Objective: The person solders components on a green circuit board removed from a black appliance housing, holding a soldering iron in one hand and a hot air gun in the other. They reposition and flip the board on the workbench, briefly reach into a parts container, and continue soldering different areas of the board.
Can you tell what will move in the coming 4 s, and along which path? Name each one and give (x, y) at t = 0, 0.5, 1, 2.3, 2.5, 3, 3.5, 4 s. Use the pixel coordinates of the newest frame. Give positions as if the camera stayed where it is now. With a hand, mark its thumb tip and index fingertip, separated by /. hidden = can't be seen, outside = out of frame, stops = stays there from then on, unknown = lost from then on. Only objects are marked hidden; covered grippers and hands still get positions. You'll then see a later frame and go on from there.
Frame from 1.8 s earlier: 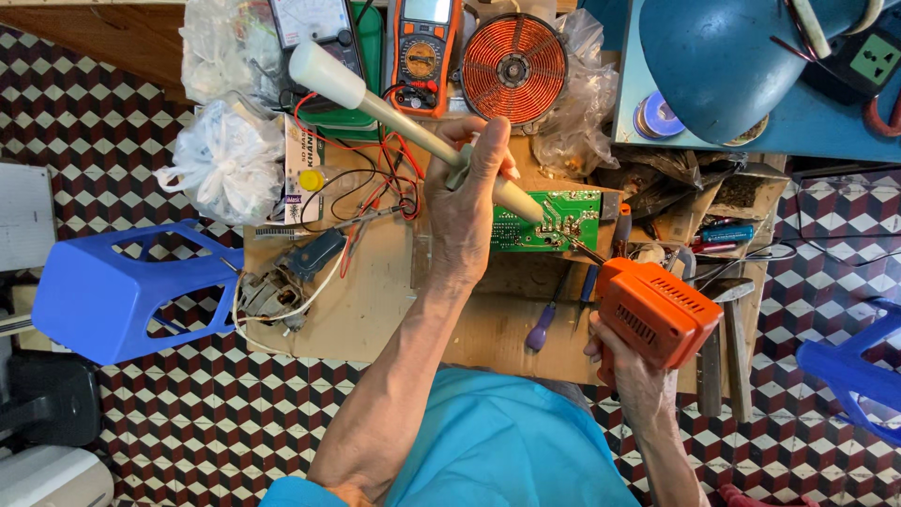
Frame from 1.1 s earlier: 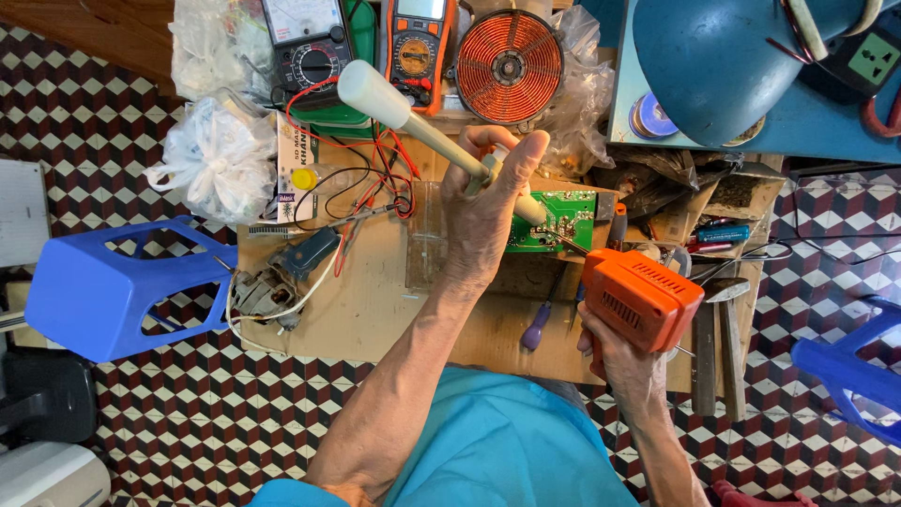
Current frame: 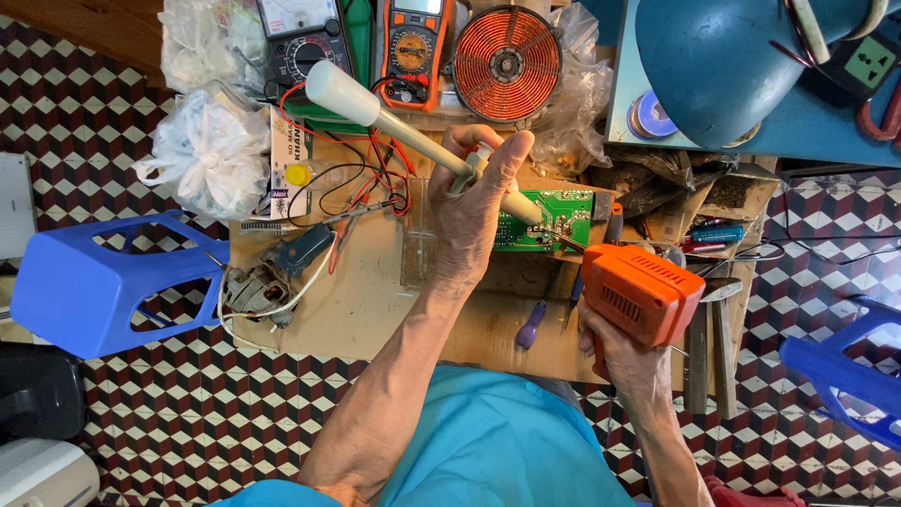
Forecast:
beige desoldering pump with white cap: (428, 146) (425, 149) (412, 161) (408, 160) (408, 160) (406, 159) (419, 163) (422, 165)
left hand: (524, 146)/(501, 150) (520, 147)/(497, 151) (497, 155)/(479, 159) (493, 150)/(476, 157) (493, 150)/(476, 154) (492, 150)/(477, 155) (512, 158)/(490, 163) (517, 160)/(497, 167)
right hand: (585, 307)/(587, 302) (587, 309)/(587, 299) (586, 306)/(588, 300) (586, 310)/(586, 301) (586, 308)/(585, 302) (588, 304)/(588, 301) (584, 313)/(599, 279) (584, 326)/(604, 292)

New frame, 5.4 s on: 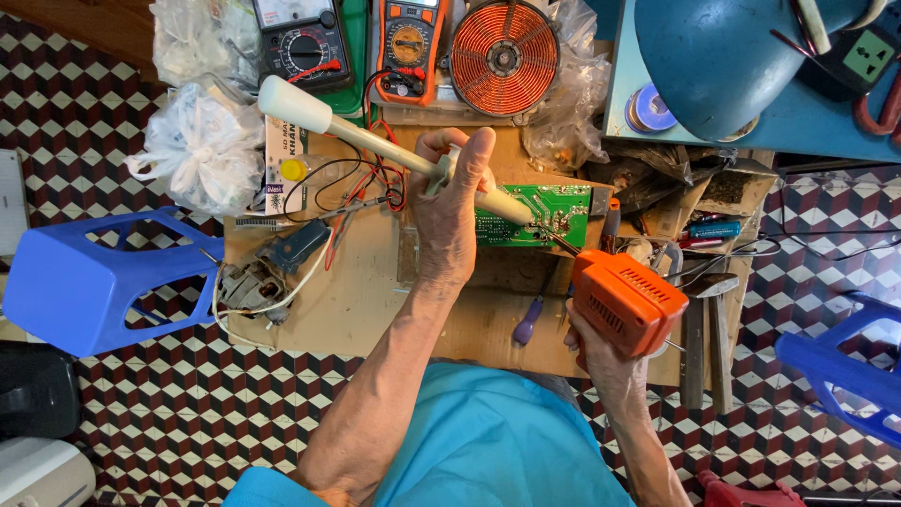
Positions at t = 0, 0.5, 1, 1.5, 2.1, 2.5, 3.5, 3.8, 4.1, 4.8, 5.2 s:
beige desoldering pump with white cap: (400, 155) (405, 152) (404, 155) (402, 157) (403, 157) (401, 155) (429, 119) (437, 115) (442, 114) (488, 116) (360, 118)
orange soldering gun: (626, 301) (634, 301) (629, 301) (624, 302) (618, 303) (619, 305) (625, 305) (625, 304) (625, 303) (624, 301) (678, 365)
left hand: (485, 143)/(468, 148) (497, 143)/(478, 148) (495, 144)/(475, 148) (491, 147)/(474, 151) (489, 145)/(471, 149) (489, 145)/(471, 149) (513, 122)/(501, 132) (525, 124)/(510, 134) (528, 124)/(513, 134) (583, 142)/(549, 144) (465, 137)/(448, 139)
right hand: (572, 309)/(575, 312) (578, 310)/(576, 314) (573, 311)/(575, 308) (573, 315)/(587, 297) (570, 321)/(593, 296) (571, 320)/(592, 295) (569, 312)/(582, 298) (570, 314)/(578, 305) (568, 311)/(575, 308) (568, 310)/(573, 308) (616, 364)/(617, 346)

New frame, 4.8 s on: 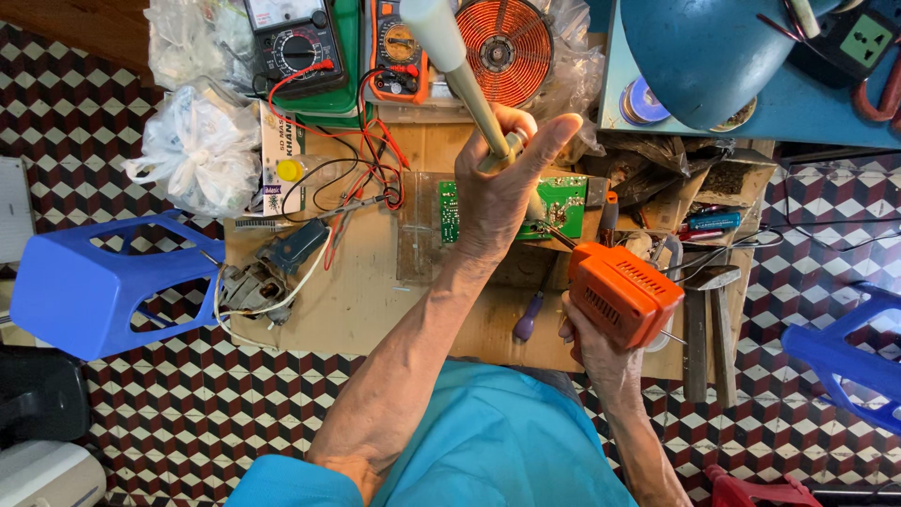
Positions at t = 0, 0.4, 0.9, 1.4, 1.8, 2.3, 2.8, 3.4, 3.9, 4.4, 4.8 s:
beige desoldering pump with white cap: (479, 110) (349, 114) (337, 171) (530, 339) (538, 369) (534, 370) (518, 252) (400, 188) (385, 144) (414, 138) (411, 139)
orange soldering gun: (624, 294) (679, 358) (711, 341) (785, 326) (730, 307) (708, 287) (810, 212) (804, 206) (655, 300) (639, 289) (637, 288)
left hand: (574, 133)/(542, 137) (454, 130)/(438, 133) (400, 174)/(393, 187) (520, 349)/(548, 315) (563, 388)/(573, 357) (575, 391)/(585, 367) (516, 284)/(496, 260) (441, 180)/(442, 160) (457, 129)/(442, 128) (492, 130)/(474, 126) (490, 128)/(474, 127)
right hand: (567, 305)/(572, 303) (617, 358)/(618, 340) (646, 331)/(647, 330) (702, 310)/(710, 291) (651, 301)/(657, 286) (628, 310)/(622, 283) (735, 202)/(737, 202) (734, 206)/(751, 195) (597, 306)/(595, 304) (584, 299)/(582, 298) (582, 299)/(582, 297)

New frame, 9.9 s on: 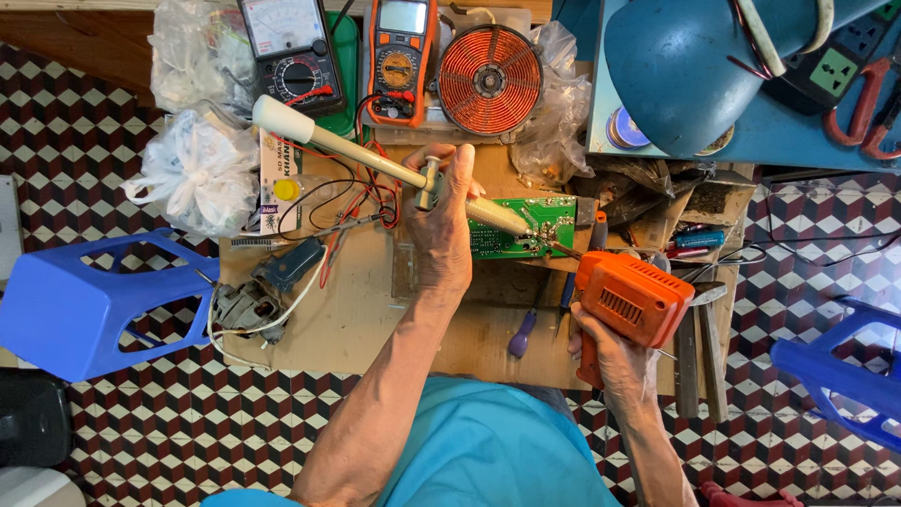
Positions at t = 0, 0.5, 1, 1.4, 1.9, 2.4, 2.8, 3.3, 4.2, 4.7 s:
beige desoldering pump with white cap: (394, 169) (390, 175) (396, 179) (399, 186) (404, 207) (260, 212) (352, 234) (449, 183) stops
orange soldering gun: (631, 299) (631, 298) (633, 297) (633, 297) (635, 297) (693, 348) (726, 372) (674, 295) (652, 297) (652, 297)
green circuit board: (510, 231) (510, 231) (510, 231) (510, 231) (510, 231) (510, 231) (510, 231) (524, 241) (568, 246) (579, 244)
left hand: (466, 157)/(452, 156) (459, 160)/(447, 163) (465, 161)/(455, 170) (466, 168)/(456, 176) (487, 187)/(467, 196) (367, 186)/(349, 192) (390, 236)/(361, 224) (477, 248)/(448, 194) (560, 301)/(536, 198) (573, 300)/(548, 200)
right hand: (578, 314)/(580, 312) (579, 311)/(580, 310) (580, 310)/(582, 312) (580, 310)/(583, 309) (583, 309)/(584, 307) (633, 343)/(635, 330) (667, 363)/(681, 352) (667, 322)/(722, 303) (594, 261)/(572, 238) (602, 269)/(596, 243)

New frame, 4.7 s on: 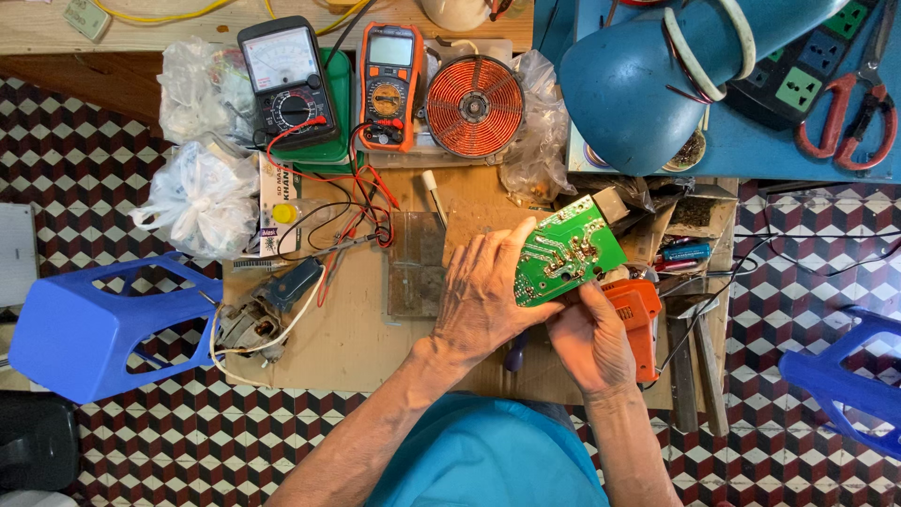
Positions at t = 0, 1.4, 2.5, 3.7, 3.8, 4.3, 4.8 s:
green circuit board: (559, 258) (571, 243) (570, 246) (570, 249) (570, 249) (562, 250) (550, 259)
left hand: (558, 311)/(530, 217) (564, 302)/(541, 205) (565, 304)/(541, 208) (565, 309)/(541, 213) (564, 308)/(540, 212) (557, 266)/(539, 227) (551, 252)/(536, 231)

